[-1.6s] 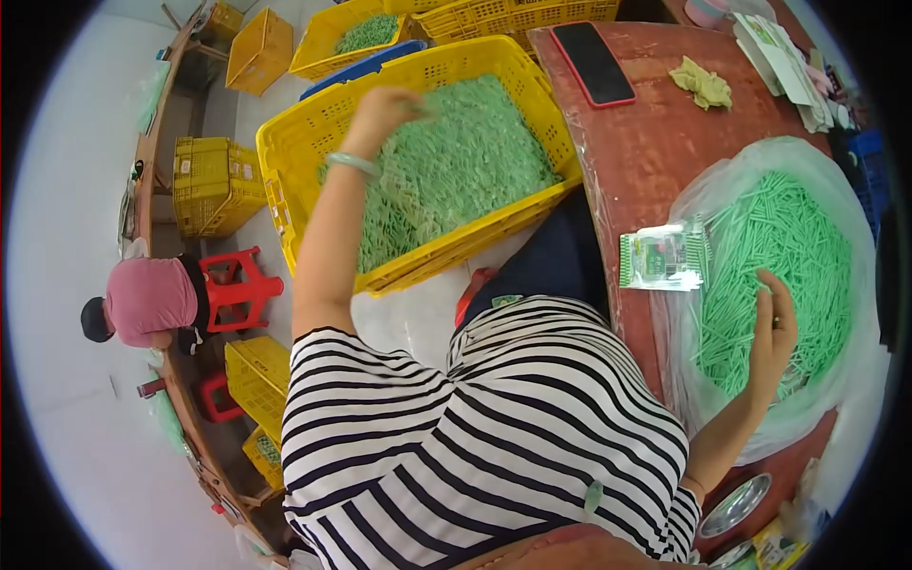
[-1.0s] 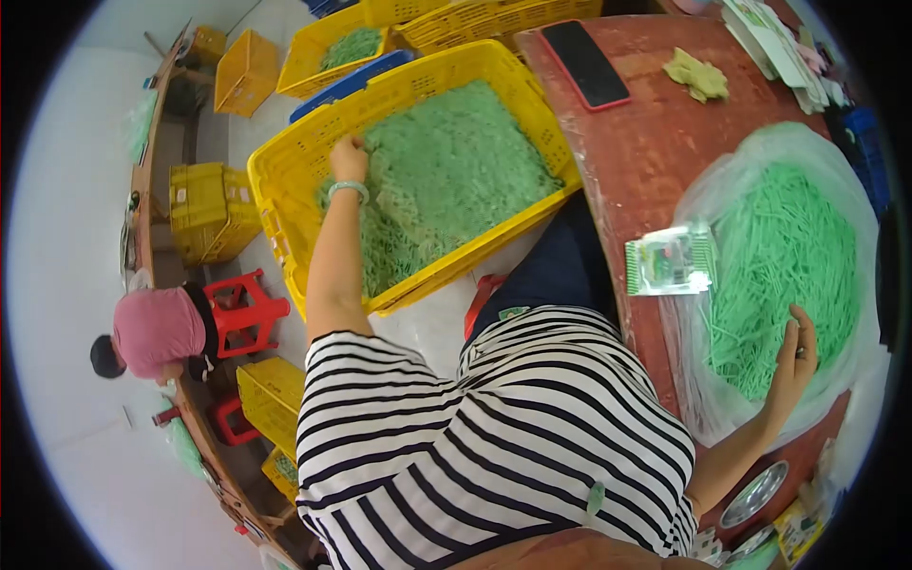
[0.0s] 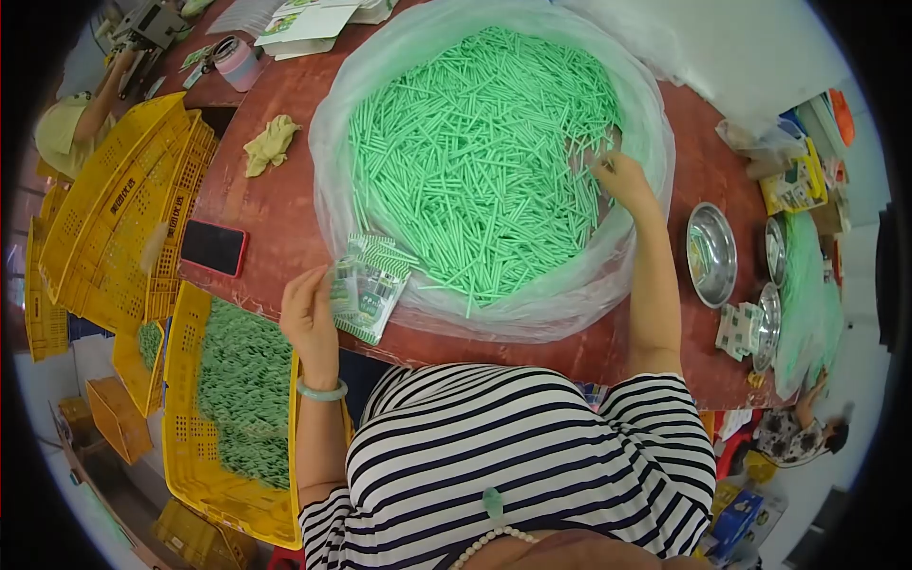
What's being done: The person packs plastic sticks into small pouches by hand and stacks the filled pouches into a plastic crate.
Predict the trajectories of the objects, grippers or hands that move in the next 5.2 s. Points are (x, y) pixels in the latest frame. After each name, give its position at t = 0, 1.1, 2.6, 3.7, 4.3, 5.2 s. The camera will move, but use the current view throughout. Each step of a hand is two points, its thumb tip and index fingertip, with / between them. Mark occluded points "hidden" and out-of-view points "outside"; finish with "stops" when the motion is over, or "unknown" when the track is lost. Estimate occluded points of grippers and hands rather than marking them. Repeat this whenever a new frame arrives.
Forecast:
clear pouch with green print: (365, 291) (330, 288) (466, 281) (469, 253) (471, 214) (236, 420)
bunch of green plastic sticks: hidden (583, 183) (585, 184) (493, 203) (470, 206) hidden
left hand: (324, 284)/(323, 271) (315, 288)/(320, 277) (459, 257)/(454, 258) (454, 246)/(451, 240) (453, 212)/(454, 195) (237, 422)/(232, 421)
right hand: (593, 166)/(602, 164) (570, 195)/(579, 183) (570, 173)/(556, 167) (483, 160)/(442, 188) (474, 214)/(466, 139) (476, 195)/(461, 178)

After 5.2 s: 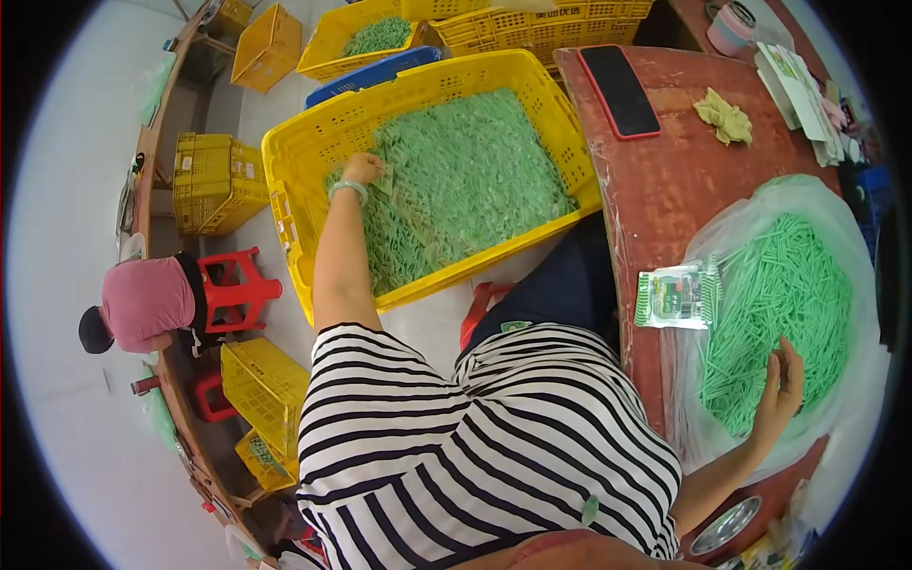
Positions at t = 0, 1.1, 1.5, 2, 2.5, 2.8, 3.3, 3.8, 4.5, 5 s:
clear pouch with green print: (677, 298) (677, 298) (678, 305) (704, 292) (699, 310) (715, 324) (736, 360) (740, 381) (761, 367) (767, 345)
bunch of green plastic sticks: hidden hidden hidden hidden (779, 387) (785, 411) (788, 407) (798, 402) (781, 372) hidden
left hand: (383, 172)/(378, 165) (671, 292)/(672, 269) (675, 281)/(681, 270) (692, 269)/(692, 266) (703, 287)/(710, 286) (718, 301)/(725, 300) (746, 342)/(753, 337) (743, 368)/(739, 361) (755, 354)/(760, 347) (756, 359)/(767, 340)
right hand: (775, 359)/(781, 340) (769, 391)/(783, 383) (767, 384)/(776, 386) (768, 383)/(770, 393) (779, 385)/(775, 391) (793, 405)/(788, 398) (803, 391)/(796, 386) (822, 394)/(811, 365) (771, 375)/(800, 334) (774, 362)/(783, 353)

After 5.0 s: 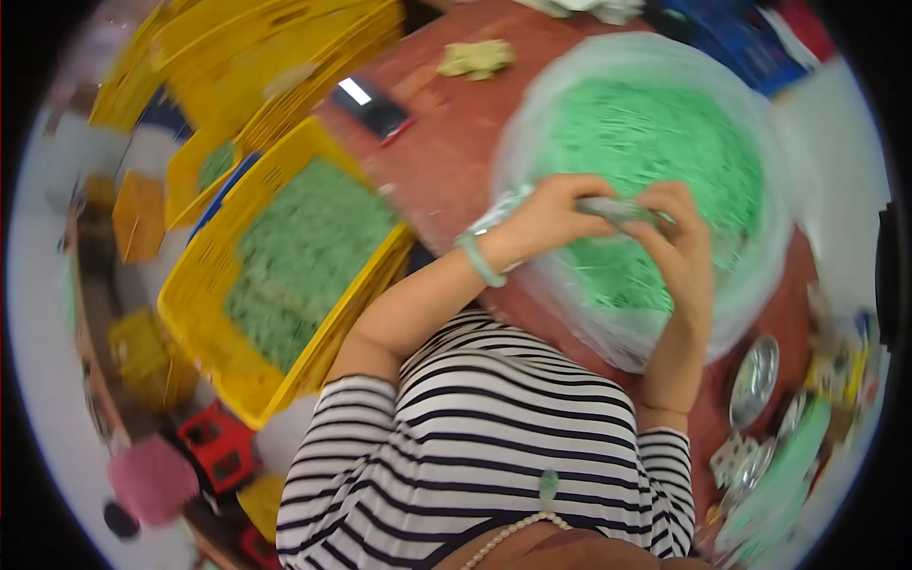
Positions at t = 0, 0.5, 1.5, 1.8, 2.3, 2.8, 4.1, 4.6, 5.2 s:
clear pouch with green print: (616, 211) (245, 230) hidden hidden hidden hidden hidden hidden hidden
clear pouch with green print: (502, 211) (502, 211) (502, 211) (502, 211) (514, 236) (511, 235) (533, 245) stops
left hand: (613, 232)/(616, 207) (256, 240)/(248, 233) (488, 222)/(477, 207) (492, 220)/(493, 206) (497, 221)/(503, 208) (495, 217)/(505, 197) (527, 217)/(544, 214) (536, 220)/(551, 215) (536, 224)/(547, 217)
right hand: (634, 221)/(637, 205) (616, 233)/(608, 207) (734, 244)/(733, 237) (729, 241)/(731, 234) (724, 224)/(720, 203) (708, 239)/(737, 204) (701, 224)/(709, 223) (698, 227)/(704, 218) (696, 234)/(711, 241)

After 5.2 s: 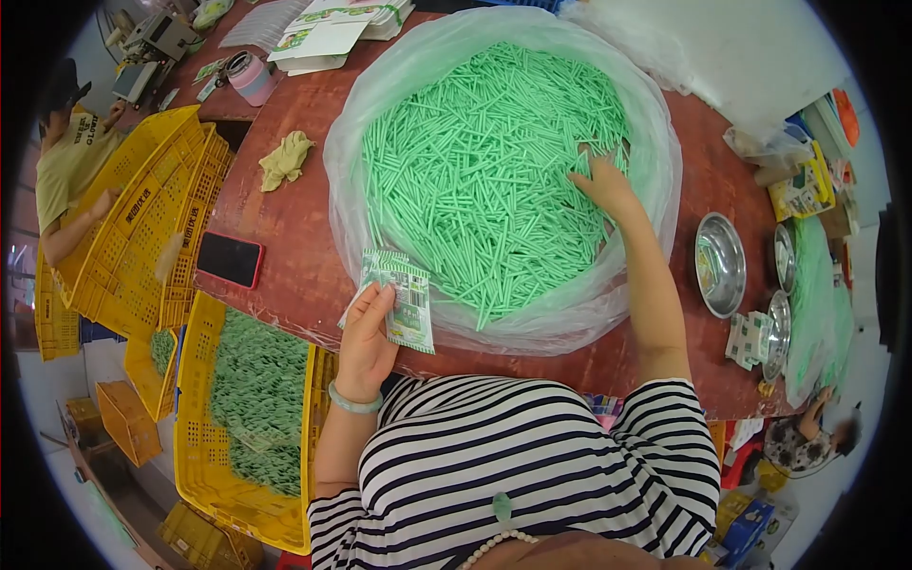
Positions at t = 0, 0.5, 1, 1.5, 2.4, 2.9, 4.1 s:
clear pouch with green print: (403, 305) (409, 306) (420, 301) (456, 283) (468, 263) (476, 257) (197, 373)
bunch of green plastic sticks: hidden (585, 162) (579, 169) (540, 176) (527, 183) (502, 210) hidden
left hand: (389, 289)/(396, 275) (390, 288)/(398, 274) (409, 282)/(419, 265) (453, 265)/(456, 250) (453, 245)/(444, 254) (457, 253)/(456, 249) (214, 369)/(211, 366)
right hand: (572, 177)/(593, 171) (585, 176)/(588, 159) (579, 156)/(571, 156) (534, 161)/(514, 160) (530, 141)/(488, 157) (487, 177)/(447, 201) (445, 230)/(435, 225)

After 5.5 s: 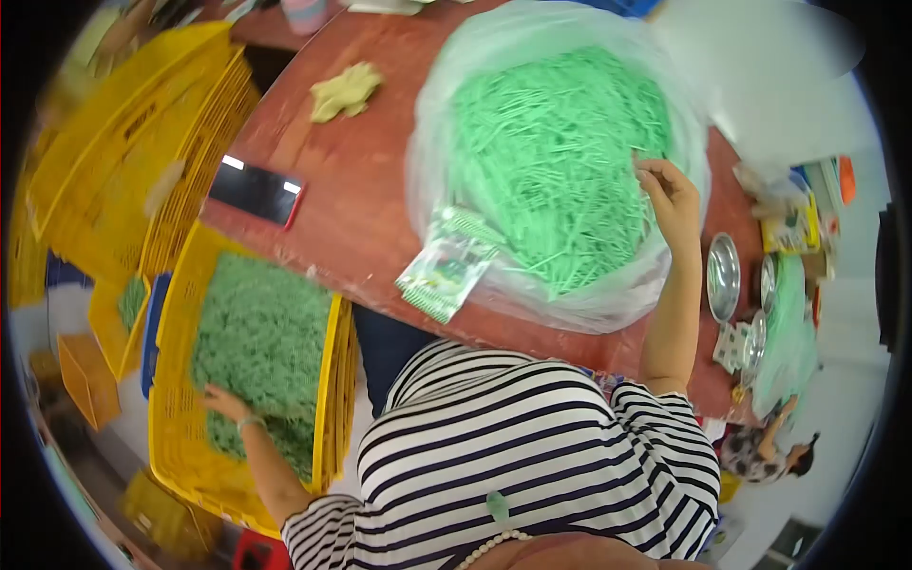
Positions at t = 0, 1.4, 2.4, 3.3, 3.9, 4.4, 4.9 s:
clear pouch with green print: (449, 265) (449, 265) (460, 266) (515, 274) (548, 282) (564, 260) (571, 258)
bunch of green plastic sticks: hidden hidden hidden hidden (622, 159) (644, 169) (635, 168)
left hand: (205, 383)/(194, 395) (327, 289)/(313, 270) (419, 251)/(422, 231) (498, 252)/(507, 246) (536, 255)/(544, 251) (553, 233)/(561, 227) (568, 235)/(567, 228)
right hand: (643, 175)/(641, 168) (610, 192)/(629, 189) (637, 189)/(633, 192) (621, 173)/(637, 159) (624, 157)/(628, 152) (651, 159)/(636, 144) (626, 146)/(623, 153)

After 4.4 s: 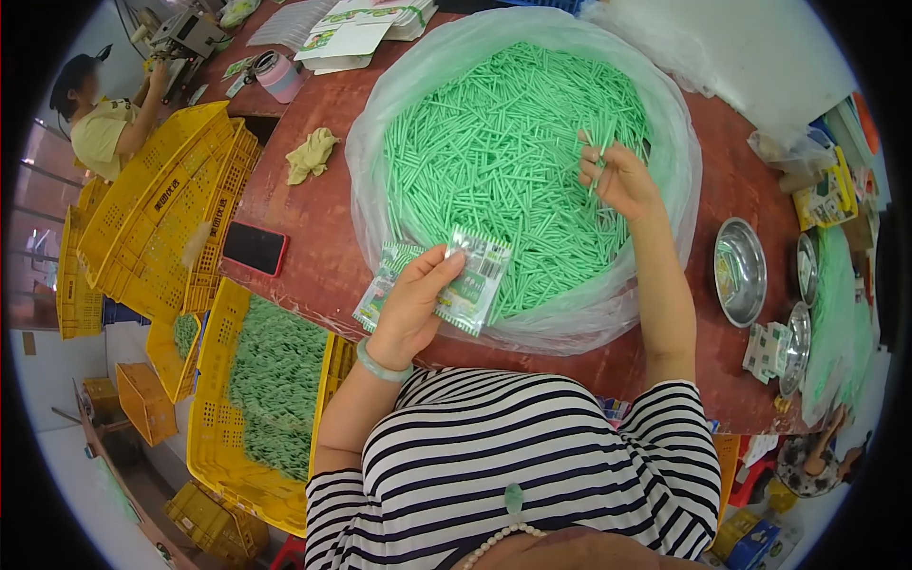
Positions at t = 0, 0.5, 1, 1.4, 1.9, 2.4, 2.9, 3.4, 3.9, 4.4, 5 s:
clear pouch with green print: (473, 282) (478, 279) (486, 272) (500, 267) (506, 236) (519, 200) (435, 251) (245, 414) hidden hidden hidden
clear pouch with green print: (383, 286) (383, 286) (383, 286) (383, 286) (383, 286) (383, 286) (383, 286) (383, 286) (383, 286) (383, 286) (349, 304)
bunch of green plastic sticks: (597, 164) (570, 166) (548, 190) (522, 209) (521, 202) (530, 173) hidden hidden hidden hidden hidden
left hand: (461, 256)/(475, 249) (475, 256)/(477, 249) (473, 257)/(471, 263) (487, 259)/(483, 260) (494, 227)/(497, 214) (513, 188)/(512, 177) (433, 255)/(430, 236) (242, 411)/(240, 412) (211, 381)/(210, 377) (388, 284)/(371, 279) (328, 292)/(330, 286)
right hand: (601, 150)/(582, 138) (552, 146)/(553, 154) (543, 148)/(513, 164) (529, 153)/(472, 172) (507, 187)/(473, 183) (530, 201)/(520, 125) (465, 245)/(421, 214) (520, 187)/(498, 164) (550, 174)/(535, 148) (658, 144)/(658, 129) (647, 172)/(650, 168)

